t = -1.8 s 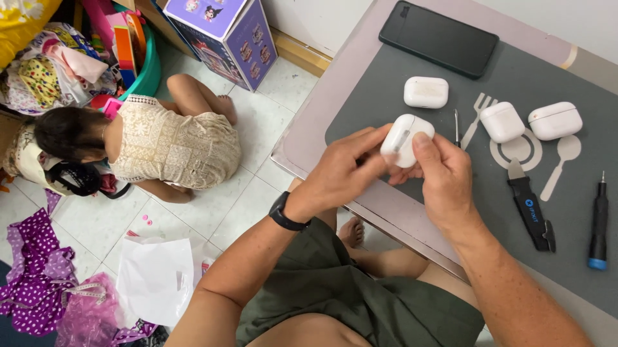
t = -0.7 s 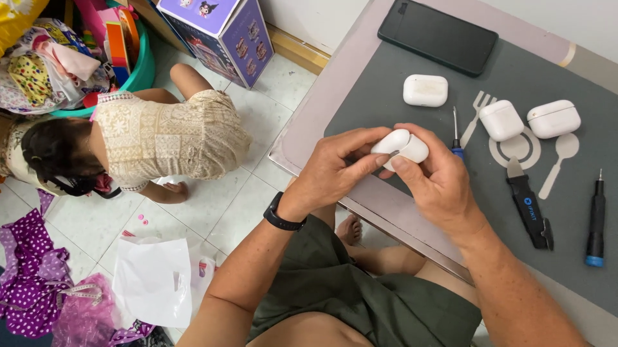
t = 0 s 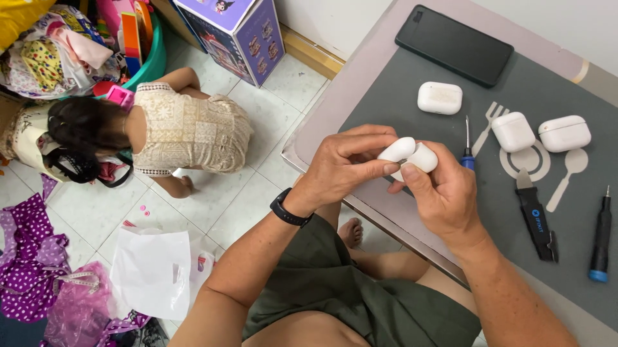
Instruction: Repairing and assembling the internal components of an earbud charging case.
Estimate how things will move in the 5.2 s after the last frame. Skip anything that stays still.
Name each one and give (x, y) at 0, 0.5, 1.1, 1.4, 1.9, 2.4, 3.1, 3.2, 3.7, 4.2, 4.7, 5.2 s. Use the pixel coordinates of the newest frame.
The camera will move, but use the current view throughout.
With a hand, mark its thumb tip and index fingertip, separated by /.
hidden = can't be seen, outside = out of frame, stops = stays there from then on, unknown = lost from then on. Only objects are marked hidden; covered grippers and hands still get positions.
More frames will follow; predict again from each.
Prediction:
white earbud charging case: (408, 157) (406, 162) (412, 153) (408, 146) (414, 152) (407, 153) (398, 144) (398, 150) (514, 119) (533, 85) stops
white earbud charging case: (439, 97) (439, 97) (439, 97) (439, 97) (439, 97) (439, 97) (439, 97) (439, 97) (439, 97) (439, 97) (478, 88) (502, 140)
left hand: (394, 166)/(400, 141) (390, 173)/(395, 144) (383, 167)/(397, 132) (390, 175)/(396, 127) (387, 178)/(396, 126) (385, 175)/(388, 127) (408, 164)/(405, 124) (417, 187)/(413, 123) (509, 146)/(563, 92) (559, 78)/(581, 68) (493, 113)/(525, 50) (524, 129)/(564, 115)
right hand: (406, 166)/(403, 149) (402, 174)/(404, 151) (408, 167)/(413, 147) (423, 178)/(420, 142) (425, 169)/(424, 128) (412, 171)/(426, 130) (407, 163)/(420, 131) (408, 159)/(417, 136) (548, 315)/(532, 280) outside/(551, 330) (530, 171)/(526, 153) (512, 145)/(504, 138)

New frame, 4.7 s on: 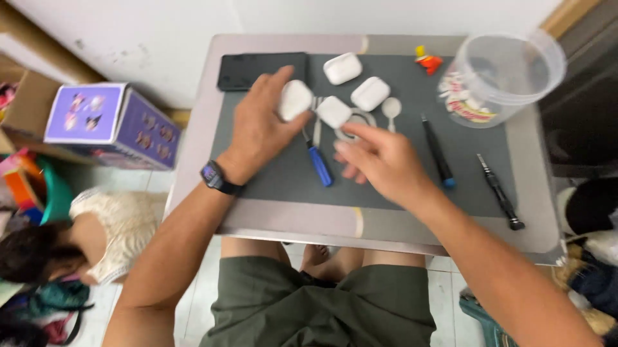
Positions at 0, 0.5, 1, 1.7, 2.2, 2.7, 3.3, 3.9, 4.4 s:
white earbud charging case: (295, 100) (332, 129) (338, 115) (337, 107) (398, 78) (386, 83) stops
white earbud charging case: (371, 93) (371, 93) (371, 93) (371, 93) (371, 93) (365, 104) (344, 118) (342, 130) (340, 128)
small squarish white earbud case: (333, 112) (333, 112) (333, 112) (333, 112) (333, 112) (336, 124) hidden hidden hidden
left hand: (309, 115)/(291, 66) (323, 120)/(339, 98) (326, 119)/(331, 96) (332, 118)/(334, 92) (397, 64)/(403, 64) (340, 139)/(339, 108) (331, 129)/(336, 99) (316, 124)/(328, 108) (323, 131)/(329, 102)
right hand: (343, 148)/(343, 133) (337, 131)/(335, 126) (338, 128)/(343, 118) (338, 121)/(340, 122) (411, 73)/(414, 64) (356, 124)/(375, 81) (338, 141)/(359, 93) (343, 154)/(346, 132) (342, 148)/(344, 126)

